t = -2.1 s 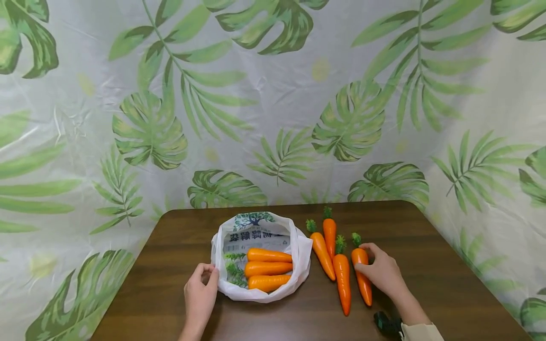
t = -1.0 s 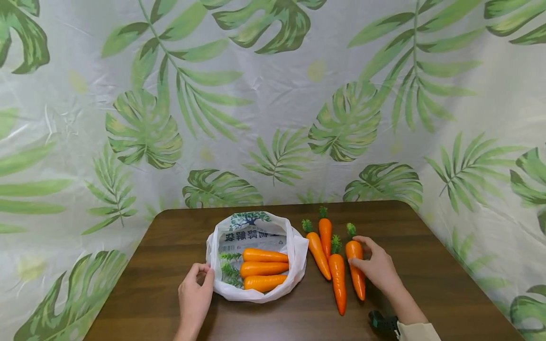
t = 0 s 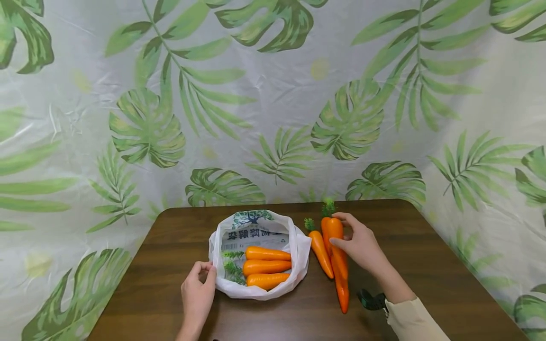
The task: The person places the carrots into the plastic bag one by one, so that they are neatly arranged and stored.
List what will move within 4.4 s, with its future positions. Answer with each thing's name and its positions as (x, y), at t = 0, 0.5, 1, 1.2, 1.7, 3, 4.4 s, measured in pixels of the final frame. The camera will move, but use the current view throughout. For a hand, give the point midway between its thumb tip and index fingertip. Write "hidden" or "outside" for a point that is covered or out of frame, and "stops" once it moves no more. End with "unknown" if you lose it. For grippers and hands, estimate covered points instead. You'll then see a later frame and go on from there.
orange carrot with green top: (338, 245) (321, 237) (303, 229) (295, 227) (277, 222) (264, 235) (261, 242)
right hand: (333, 227) (317, 220) (299, 214) (289, 212) (270, 210) (257, 233) (258, 234)

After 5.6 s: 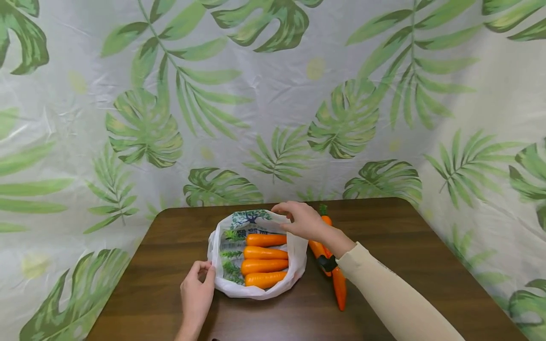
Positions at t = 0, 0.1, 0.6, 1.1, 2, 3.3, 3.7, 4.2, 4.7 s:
orange carrot with green top: (339, 283) (339, 283) (339, 283) (339, 283) (335, 278) (338, 276) (337, 270) (329, 268) (316, 255)
right hand: (279, 218) (283, 218) (310, 223) (331, 237) (332, 257) (336, 255) (335, 251) (328, 249) (316, 236)

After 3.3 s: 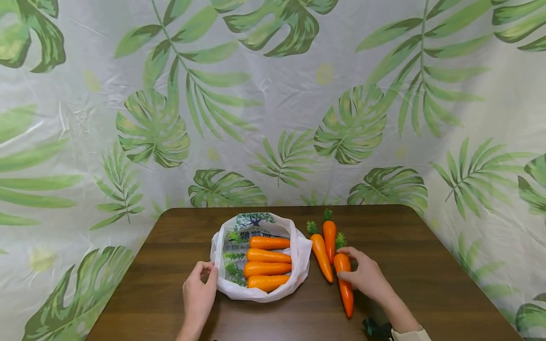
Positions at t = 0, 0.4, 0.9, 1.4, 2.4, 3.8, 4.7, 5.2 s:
orange carrot with green top: (345, 281) (343, 276) (336, 273) (324, 259) (286, 238) (272, 267) stops
right hand: (340, 261) (339, 256) (332, 254) (321, 240) (281, 226) (268, 262) (280, 254) (300, 235)

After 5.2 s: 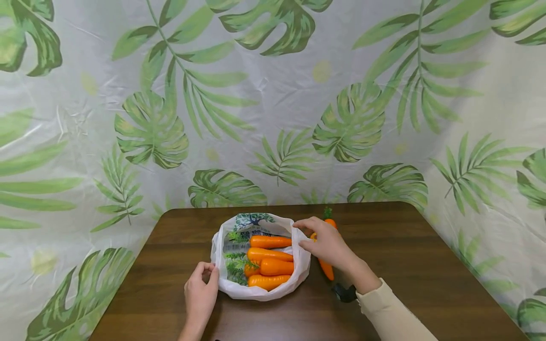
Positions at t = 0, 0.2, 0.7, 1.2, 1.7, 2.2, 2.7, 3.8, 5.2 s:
orange carrot with green top: (330, 224) (330, 224) (330, 224) (329, 237) (329, 237) (331, 237) (336, 236) (339, 232) (293, 222)
right hand: (300, 233) (310, 225) (324, 216) (330, 219) (329, 223) (331, 222) (335, 221) (340, 214) (295, 208)

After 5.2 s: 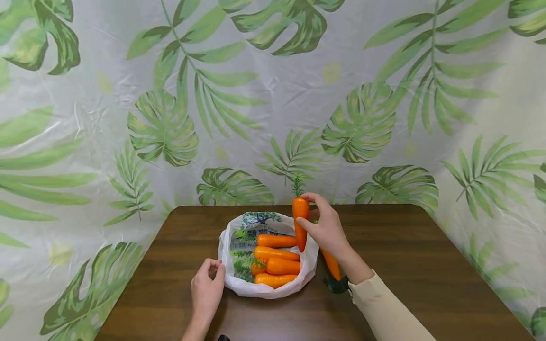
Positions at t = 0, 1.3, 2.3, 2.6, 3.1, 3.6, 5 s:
orange carrot with green top: (301, 222) (283, 245) (283, 251) stops
right hand: (302, 207) (279, 241) (283, 247) (285, 243) (292, 235) (307, 229) (324, 239)

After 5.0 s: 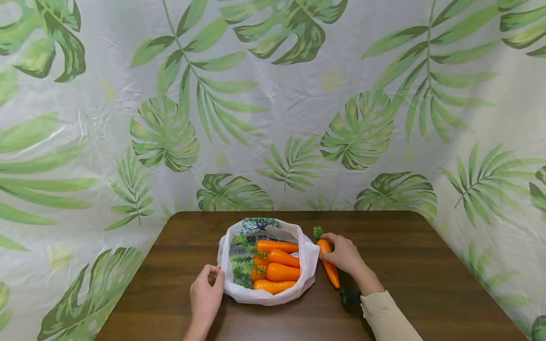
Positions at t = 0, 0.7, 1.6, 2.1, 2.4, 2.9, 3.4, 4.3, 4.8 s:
orange carrot with green top: (328, 261) (330, 263) (330, 253) (326, 243) (319, 237) (304, 232) (288, 224) (281, 239) (285, 244)
right hand: (324, 245) (325, 247) (326, 235) (322, 226) (314, 220) (299, 216) (282, 212) (276, 234) (282, 240)

